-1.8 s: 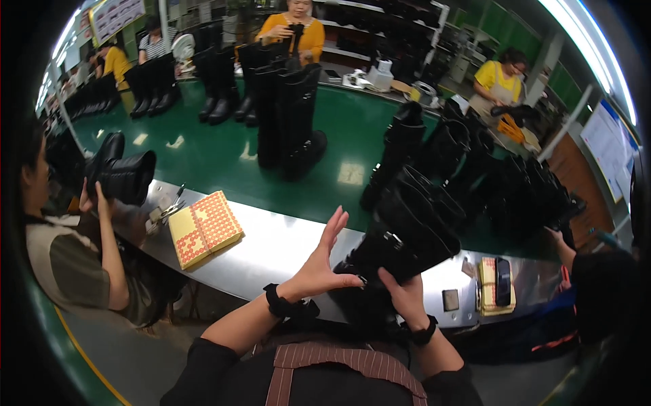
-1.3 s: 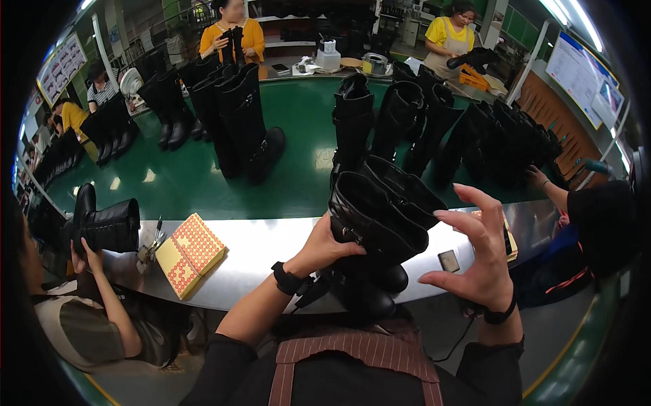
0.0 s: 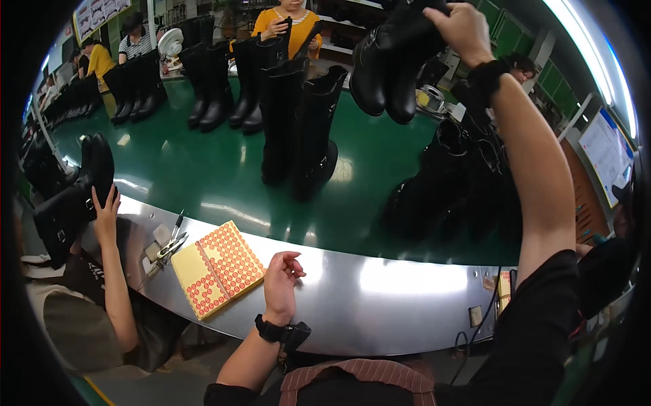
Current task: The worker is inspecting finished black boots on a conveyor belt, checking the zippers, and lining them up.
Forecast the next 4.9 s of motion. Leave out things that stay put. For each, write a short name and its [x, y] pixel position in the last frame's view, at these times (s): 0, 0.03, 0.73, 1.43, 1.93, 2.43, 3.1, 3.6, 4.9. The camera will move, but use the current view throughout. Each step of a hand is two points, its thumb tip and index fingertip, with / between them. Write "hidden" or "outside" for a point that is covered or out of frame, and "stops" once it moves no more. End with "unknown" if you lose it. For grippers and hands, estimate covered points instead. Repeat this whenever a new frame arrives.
pair of black buckled boots: [397, 56] [390, 58] [362, 105] [375, 116] stops
black quilted left boot: [427, 188] [427, 188] [427, 188] [427, 188] [423, 194] [407, 250] [440, 281] [420, 288] [362, 266]
black quilted right boot: [468, 193] [468, 193] [468, 193] [468, 193] [443, 203] [478, 278] [511, 281] stops
left hand: [277, 258]/[295, 255] [278, 259]/[296, 256] [287, 265]/[301, 267] [289, 255]/[296, 256] [305, 261]/[306, 257] [408, 316]/[411, 277] [447, 337]/[498, 286] [431, 372]/[456, 359] [360, 336]/[358, 318]
right hand: [425, 12]/[441, 16] [410, 16]/[428, 19] [372, 82]/[376, 66] [443, 177]/[451, 133] [445, 177]/[457, 168] [501, 284]/[511, 250] [529, 321]/[542, 303] [459, 260]/[449, 244] [411, 325]/[404, 342]

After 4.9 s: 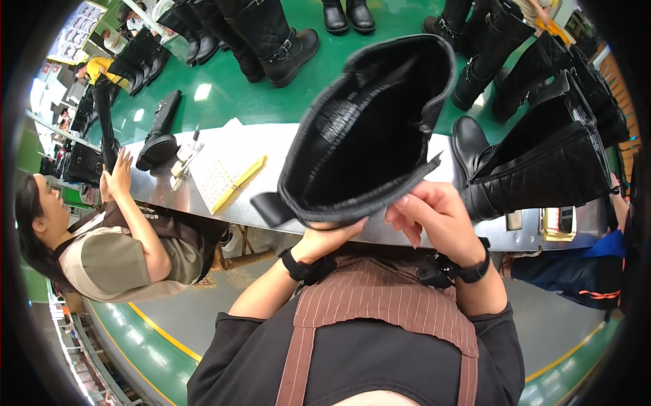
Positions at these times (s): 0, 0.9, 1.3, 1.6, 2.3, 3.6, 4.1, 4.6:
black quilted left boot: [361, 137] [394, 137] [379, 131] [393, 140] [374, 169] [341, 121] stops
left hand: [364, 221]/[362, 199] [366, 219]/[363, 199] [366, 218]/[363, 196] [368, 222]/[362, 199] [370, 209]/[359, 190] [463, 204]/[452, 185] [463, 208]/[458, 202] [465, 208]/[468, 221]
right hand: [393, 197]/[390, 223] [459, 176]/[490, 154] [388, 185]/[406, 182] [412, 191]/[417, 227] [471, 265]/[461, 250] unknown

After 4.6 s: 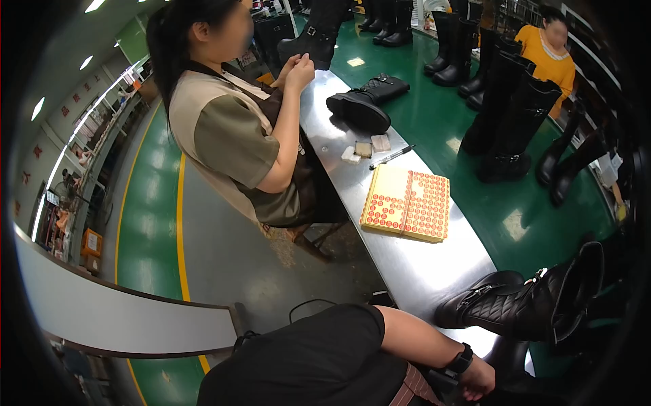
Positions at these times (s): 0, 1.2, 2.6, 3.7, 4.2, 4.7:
black quilted left boot: [524, 302] [524, 302] [524, 302] [447, 324] [522, 305] [541, 370]
black quilted right boot: [519, 374] [519, 374] [540, 388] [495, 390] [536, 376] outside
left hand: [482, 392]/[474, 400] [478, 388]/[463, 397] outside/[499, 376] [444, 352]/[462, 335] [453, 343]/[483, 312] [464, 358]/[496, 365]
right hand: outside [469, 401]/[478, 397] [472, 388]/[492, 380] [475, 361]/[512, 363] [461, 387]/[504, 375] unknown

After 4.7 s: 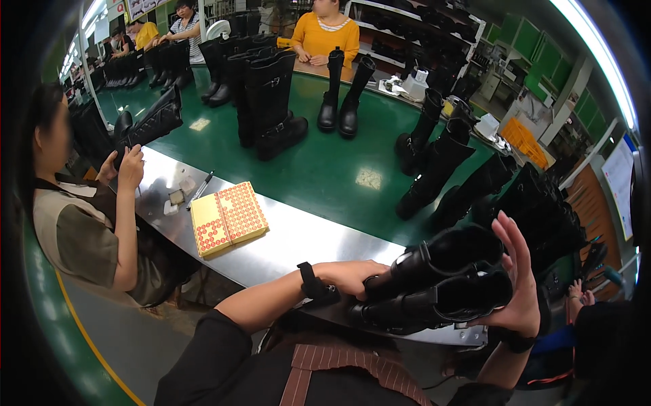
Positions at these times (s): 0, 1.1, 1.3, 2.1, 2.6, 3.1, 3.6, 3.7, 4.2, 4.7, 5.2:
black quilted left boot: [437, 259] [424, 208] [412, 167] [389, 119] [382, 114] [386, 107] [383, 100] [385, 97] [382, 105] stops
black quilted right boot: [432, 302] [407, 207] [387, 154] [372, 109] [361, 104] [361, 104] [362, 101] [362, 98] [370, 93] stops
pair of black buckled boots: [453, 183] [453, 183] [453, 183] [453, 183] [453, 183] [453, 183] [453, 183] [453, 183] [453, 183] [453, 183] [440, 168]
left hand: [363, 300]/[400, 285] [322, 202]/[325, 198] [314, 201]/[317, 200] [337, 222]/[340, 222] [337, 220]/[340, 220] [339, 223]/[342, 223] [343, 230]/[346, 232] [342, 229]/[346, 232] [337, 225]/[341, 226] [385, 218]/[394, 201] [456, 192]/[444, 175]
right hand: [464, 322]/[513, 217] [455, 173]/[458, 174] [427, 104]/[433, 114] [383, 72]/[396, 76] [365, 46]/[381, 36] [352, 152]/[370, 134] [355, 140]/[367, 130] [355, 139]/[368, 128] [352, 239]/[354, 226] [406, 279]/[403, 276] [400, 266]/[395, 268]

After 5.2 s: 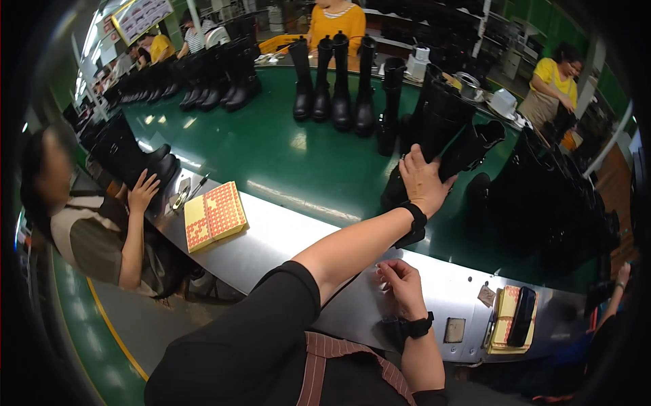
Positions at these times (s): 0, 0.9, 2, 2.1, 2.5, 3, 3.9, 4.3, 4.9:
pair of black buckled boots: [437, 152] [281, 127] [263, 118] stops
black quilted left boot: [390, 107] [390, 107] [387, 123] [386, 124] [372, 157] [312, 250] [278, 219] [282, 222] [313, 273]
black quilted right boot: [422, 96] [422, 96] [410, 123] [409, 123] [411, 158] [439, 276] [442, 294] [437, 285] [442, 313]
left hand: [452, 178]/[436, 160] [286, 137]/[275, 133] [438, 105]/[419, 81] [437, 104]/[415, 84] [410, 136]/[401, 110] [291, 265]/[323, 202] [315, 289]/[325, 266] [301, 275]/[325, 264] [322, 283]/[318, 241]
right hand: [383, 266]/[378, 268] [383, 265]/[380, 267] [374, 275]/[374, 274] [374, 275]/[374, 274] [375, 272]/[423, 235] [410, 298]/[419, 282] [392, 314]/[395, 298] [404, 308]/[386, 285] [363, 310]/[374, 292]

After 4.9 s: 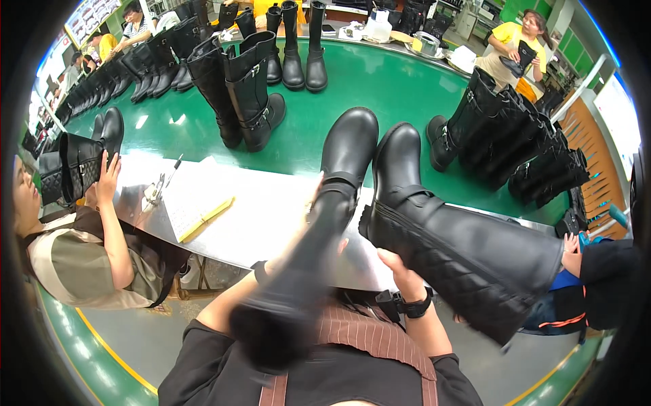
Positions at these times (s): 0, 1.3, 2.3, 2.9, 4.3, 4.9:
black quilted left boot: [315, 233] [362, 148] [355, 135] [364, 151] [424, 129] [386, 71]
black quilted right boot: [453, 244] [439, 160] [424, 142] [413, 152] [398, 118] [373, 72]
left hand: [331, 239]/[322, 196] [313, 197]/[343, 194] [311, 197]/[336, 192] [317, 200]/[347, 198] [288, 161]/[304, 161] [300, 178]/[309, 176]
right hand: [380, 256]/[385, 237] [436, 227]/[410, 208] [434, 223]/[416, 207] [433, 219]/[404, 206] [387, 116]/[387, 113] [361, 103]/[372, 88]

